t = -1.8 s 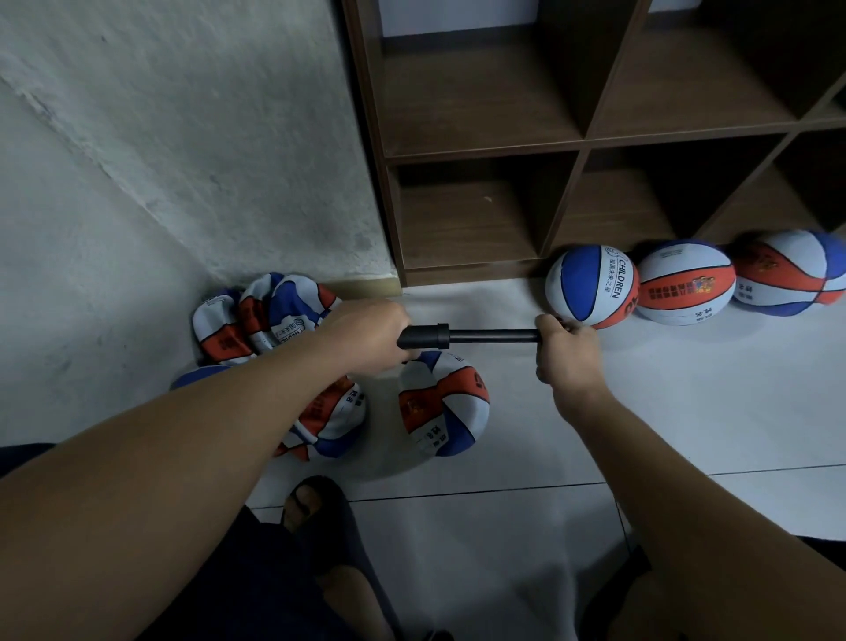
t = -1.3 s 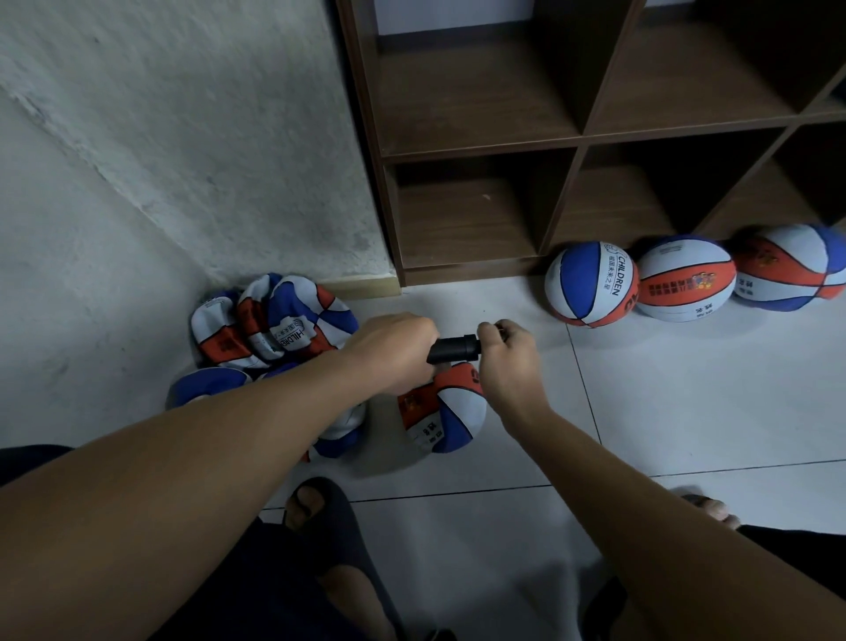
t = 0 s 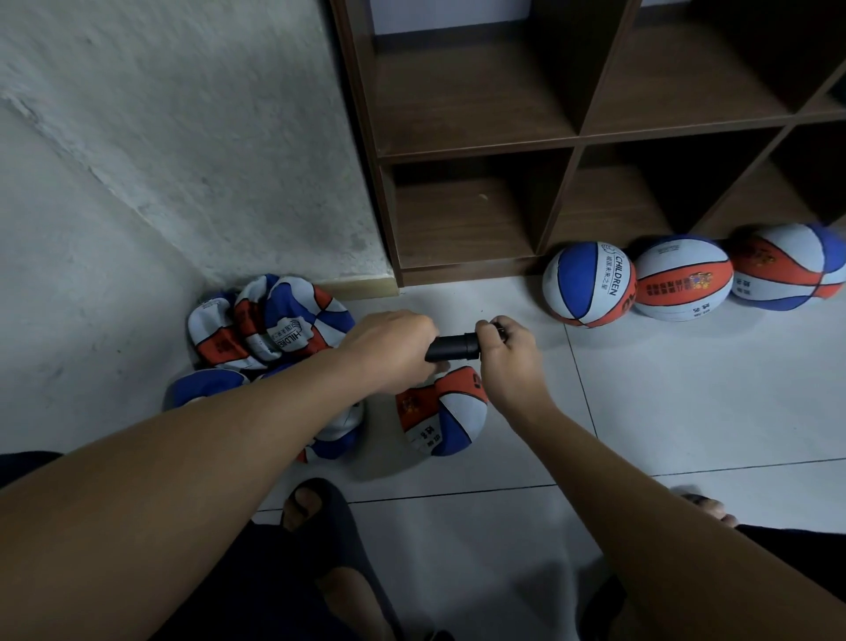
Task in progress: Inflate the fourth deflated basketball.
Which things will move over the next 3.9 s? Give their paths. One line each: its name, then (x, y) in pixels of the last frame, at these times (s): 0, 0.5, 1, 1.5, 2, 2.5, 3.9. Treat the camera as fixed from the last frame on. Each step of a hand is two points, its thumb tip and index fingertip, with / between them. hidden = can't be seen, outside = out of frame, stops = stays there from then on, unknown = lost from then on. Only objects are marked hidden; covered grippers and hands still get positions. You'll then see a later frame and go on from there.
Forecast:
black hand pump: (448, 348) (430, 337) (446, 346) (433, 332) (448, 345) (430, 332) (444, 343)
left hand: (443, 362)/(421, 362) (425, 351)/(400, 352) (443, 361)/(422, 362) (429, 348)/(406, 350) (435, 357)/(418, 359) (422, 344)/(399, 343) (421, 342)/(411, 349)
right hand: (482, 324)/(481, 347) (539, 320)/(538, 340) (485, 326)/(482, 346) (539, 315)/(543, 334) (484, 326)/(484, 348) (543, 320)/(546, 337) (505, 332)/(496, 350)

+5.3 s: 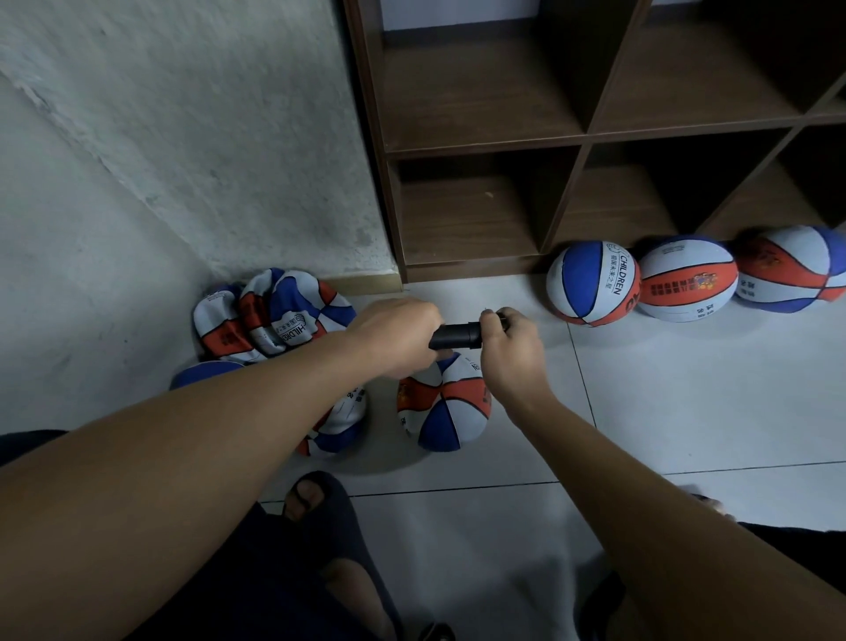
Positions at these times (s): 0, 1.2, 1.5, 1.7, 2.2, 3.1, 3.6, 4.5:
black hand pump: (452, 336) (450, 334) (432, 321) (436, 330) (452, 338) (451, 340) (432, 330) (449, 334)
left hand: (449, 349)/(426, 351) (444, 351)/(422, 351) (426, 338)/(401, 337) (431, 343)/(408, 346) (449, 353)/(427, 353) (442, 353)/(422, 352) (420, 342)/(401, 342) (439, 348)/(420, 347)
right hand: (490, 314)/(488, 338) (492, 313)/(488, 334) (550, 309)/(560, 324) (525, 314)/(522, 335) (487, 313)/(486, 338) (486, 318)/(482, 341) (549, 319)/(550, 334) (502, 315)/(500, 339)

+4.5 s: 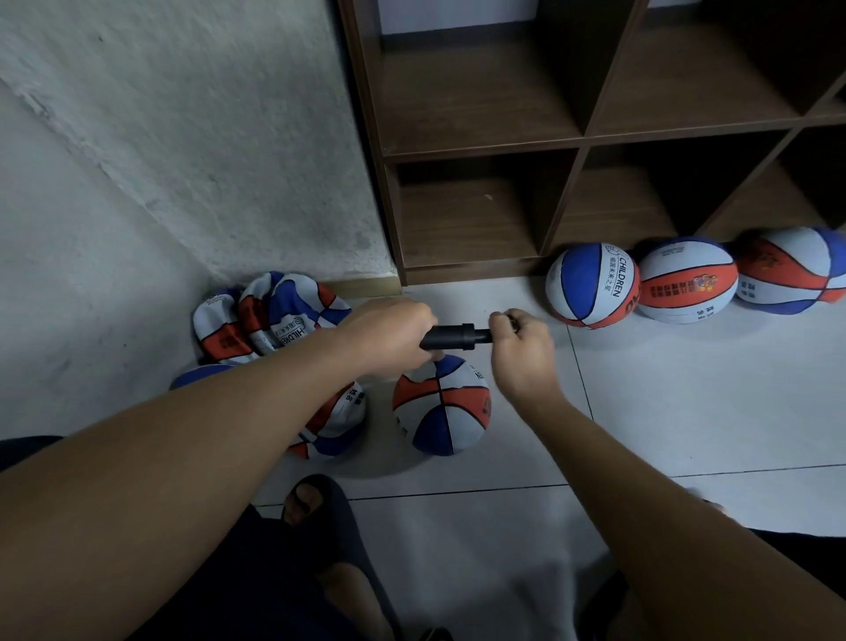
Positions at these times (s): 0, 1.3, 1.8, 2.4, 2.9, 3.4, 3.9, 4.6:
black hand pump: (447, 337) (429, 331) (445, 339) (428, 331) (444, 349) (423, 337) (436, 343) (423, 335)
left hand: (437, 351)/(418, 351) (422, 343)/(399, 342) (436, 352)/(414, 353) (422, 346)/(400, 347) (432, 359)/(414, 360) (416, 349)/(394, 348) (429, 352)/(406, 353) (416, 348)/(393, 349)
right hand: (500, 318)/(498, 342) (537, 317)/(540, 333) (490, 312)/(484, 343) (537, 314)/(548, 324) (486, 323)/(484, 349) (529, 323)/(529, 339) (504, 325)/(499, 346) (546, 320)/(545, 340)

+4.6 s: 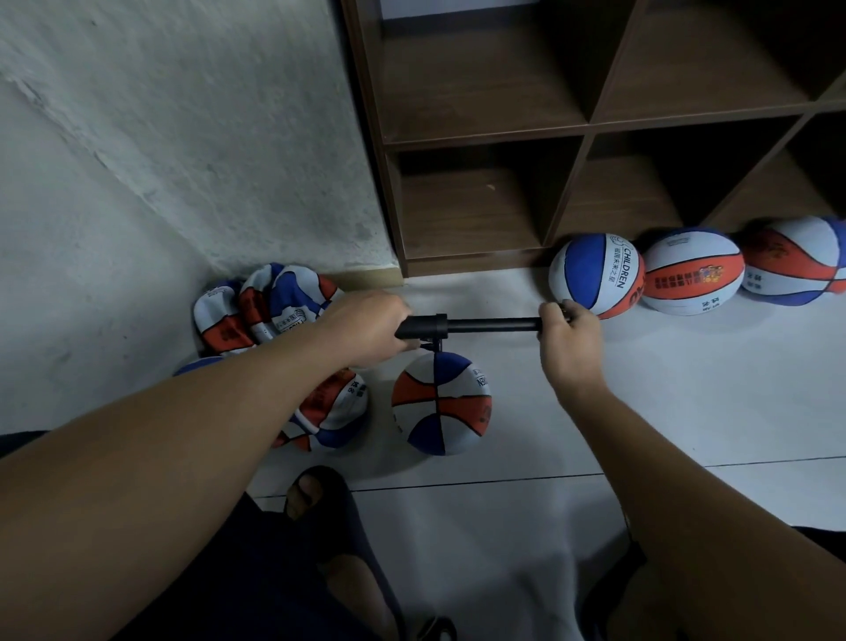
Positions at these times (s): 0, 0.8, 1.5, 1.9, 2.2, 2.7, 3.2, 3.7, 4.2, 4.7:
black hand pump: (424, 326) (451, 335) (443, 335) (452, 335) (439, 326) (447, 334) (448, 334) (445, 328) (448, 334) (429, 324)
left hand: (418, 340)/(394, 341) (445, 348)/(426, 348) (430, 341)/(409, 346) (445, 346)/(424, 349) (432, 337)/(405, 340) (431, 341)/(413, 347) (435, 344)/(417, 349) (432, 337)/(412, 340) (432, 342)/(417, 344) (414, 333)/(394, 333)
right hand: (549, 311)/(548, 332) (489, 313)/(484, 337) (513, 319)/(506, 339) (489, 313)/(482, 336) (530, 308)/(530, 326) (505, 314)/(498, 335) (487, 309)/(481, 334) (537, 304)/(531, 325) (484, 305)/(478, 337) (545, 317)/(549, 327)

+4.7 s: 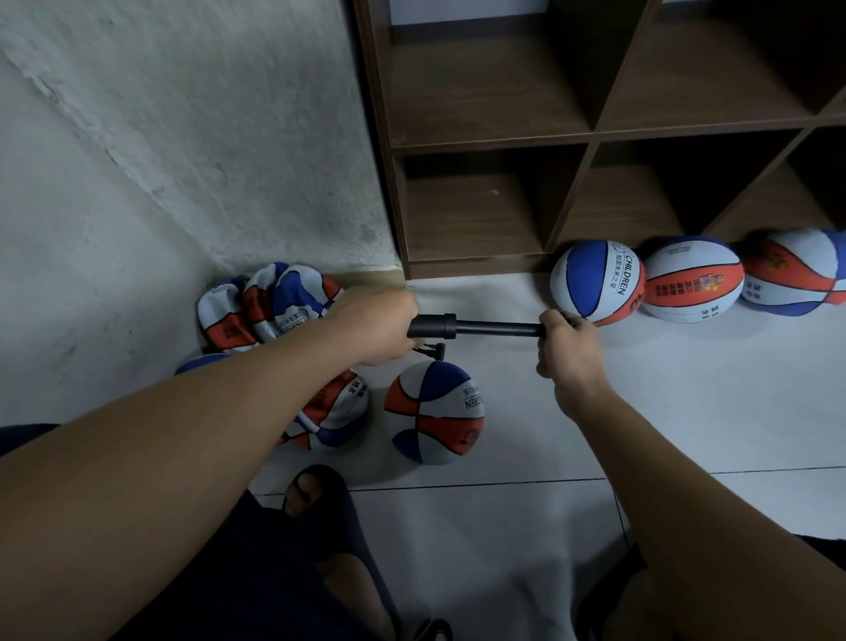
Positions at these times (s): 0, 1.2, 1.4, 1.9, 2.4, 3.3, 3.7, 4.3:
black hand pump: (432, 325) (437, 327) (444, 323) (453, 336) (443, 326) (434, 318) (408, 337) (427, 349)
left hand: (417, 334)/(397, 334) (429, 338)/(406, 336) (434, 336)/(410, 339) (445, 350)/(425, 349) (433, 341)/(411, 339) (430, 339)/(406, 339) (411, 358)/(383, 364) (425, 382)/(412, 379)
right hand: (547, 321)/(551, 331) (546, 314)/(547, 325) (519, 298)/(516, 320) (489, 305)/(484, 334) (553, 302)/(558, 317) (465, 338)/(478, 356) (411, 442)/(451, 368) (417, 471)/(435, 378)

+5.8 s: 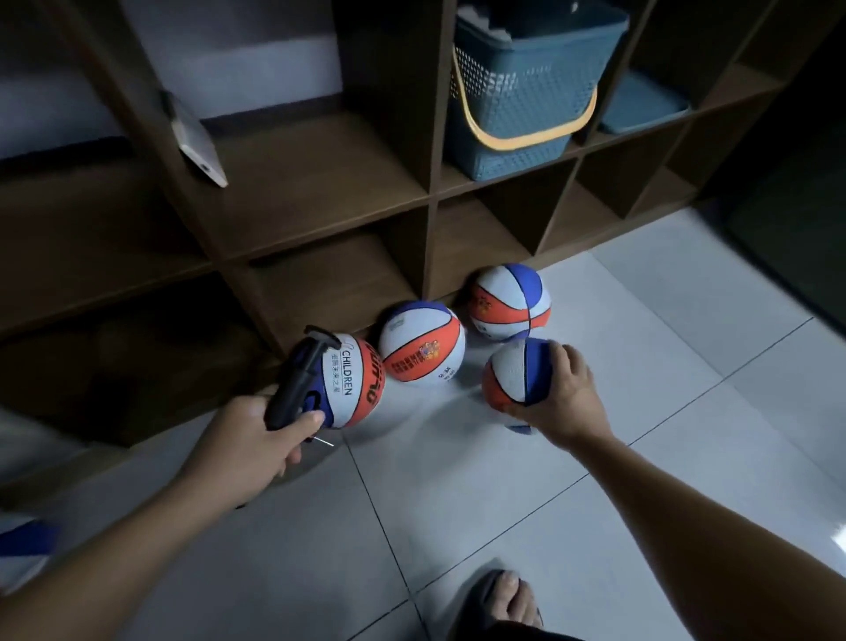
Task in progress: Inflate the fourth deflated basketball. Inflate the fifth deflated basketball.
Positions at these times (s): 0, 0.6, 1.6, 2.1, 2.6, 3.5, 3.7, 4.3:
black hand pump: (295, 383) (147, 403) outside outside outside outside outside outside
left hand: (319, 415)/(302, 434) (193, 427)/(148, 465) outside outside outside outside outside outside
right hand: (500, 414)/(545, 347) (426, 388)/(438, 353) outside outside outside outside/(26, 623) outside/(42, 633) outside/(29, 626)

